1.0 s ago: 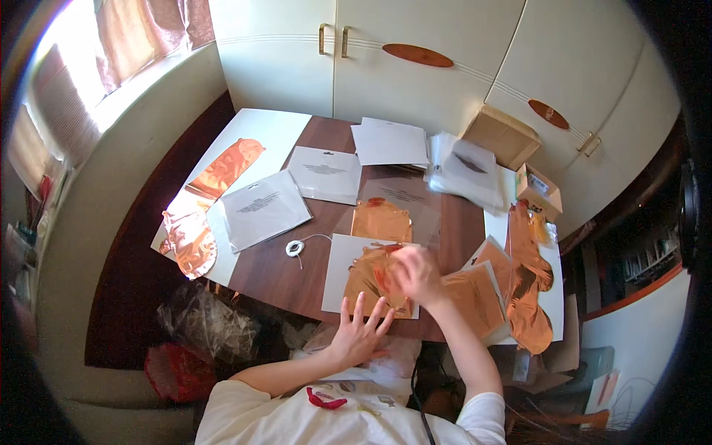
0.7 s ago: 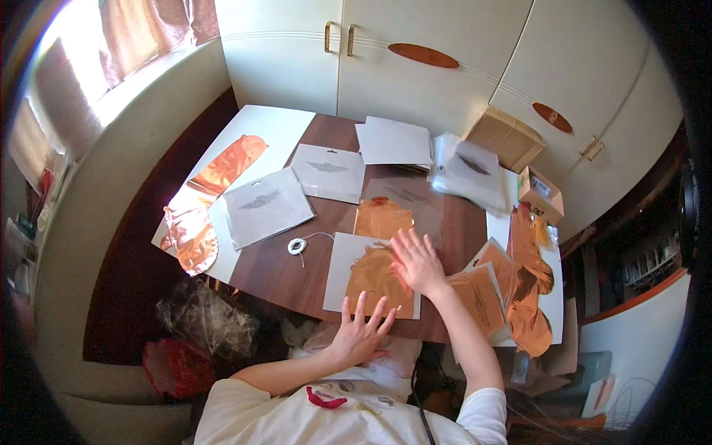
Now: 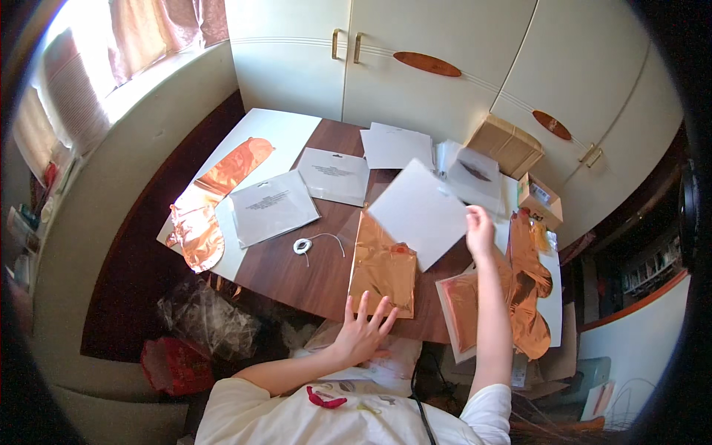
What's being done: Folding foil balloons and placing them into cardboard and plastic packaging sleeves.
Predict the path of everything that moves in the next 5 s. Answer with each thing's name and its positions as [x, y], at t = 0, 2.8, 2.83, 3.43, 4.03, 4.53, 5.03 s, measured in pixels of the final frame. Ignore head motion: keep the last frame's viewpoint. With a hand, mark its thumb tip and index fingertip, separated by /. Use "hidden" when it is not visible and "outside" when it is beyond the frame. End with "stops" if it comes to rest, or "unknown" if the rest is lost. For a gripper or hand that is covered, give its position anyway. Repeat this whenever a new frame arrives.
copper foil balloon: [384, 267] [382, 242] [382, 242] [382, 234] [378, 267] [381, 274] [379, 277]
white cardboard backing card: [418, 214] [389, 304] [389, 302] [387, 289] [390, 295] [396, 307] [386, 312]
left hand: [386, 352]/[394, 309] [400, 321]/[398, 288] [400, 319]/[397, 286] [398, 306]/[394, 275] [399, 307]/[396, 277] [391, 305]/[394, 284] [365, 298]/[370, 274]
right hand: [466, 216]/[465, 209] [400, 243]/[403, 223] [400, 243]/[402, 224] [397, 228]/[410, 200] [409, 272]/[404, 270] [403, 288]/[397, 274] [398, 289]/[391, 281]

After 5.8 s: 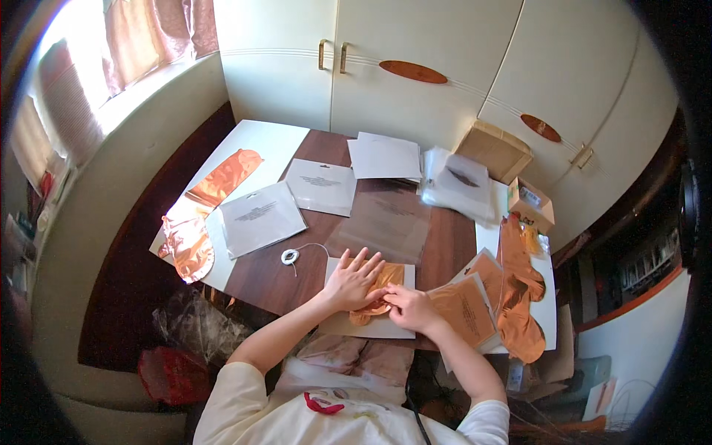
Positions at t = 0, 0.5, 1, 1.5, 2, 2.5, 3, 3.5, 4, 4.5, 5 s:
copper foil balloon: [380, 285] [374, 293] [375, 285] [376, 284] [374, 287] [375, 287] [370, 284] [370, 288] [370, 292] [374, 305] [376, 302]
white cardboard backing card: [375, 319] [375, 319] [375, 319] [375, 319] [375, 319] [375, 319] [375, 319] [368, 323] [322, 247] [353, 216] [353, 216]
left hand: [384, 290]/[381, 259] [368, 289]/[375, 258] [361, 284]/[367, 256] [364, 284]/[367, 255] [366, 308]/[368, 258] [366, 310]/[364, 258] [354, 343]/[359, 308] [342, 340]/[353, 327] [267, 250]/[268, 242] [376, 296]/[371, 263] [383, 315]/[368, 271]
right hand: [391, 305]/[386, 298] [379, 293]/[387, 263] [363, 317]/[369, 292] [373, 314]/[372, 306] [381, 300]/[383, 279] [378, 294]/[398, 258] [377, 297]/[399, 256] unknown

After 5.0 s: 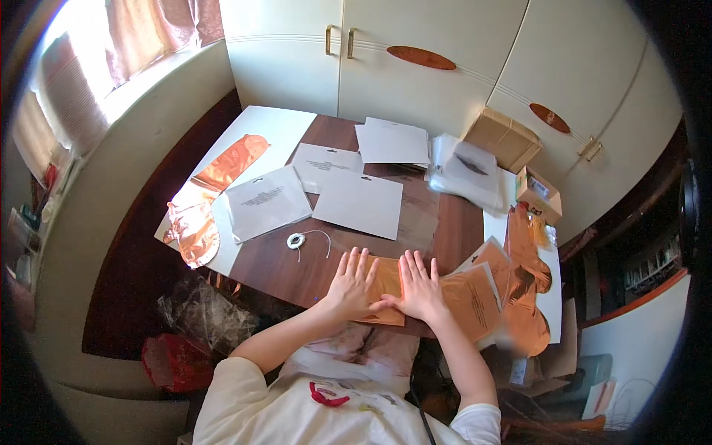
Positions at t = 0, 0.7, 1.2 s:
left hand: [389, 302]/[374, 257] [373, 334]/[379, 295] [357, 323]/[366, 303]
right hand: [382, 297]/[405, 255] [381, 295]/[405, 253] [369, 249]/[370, 228]

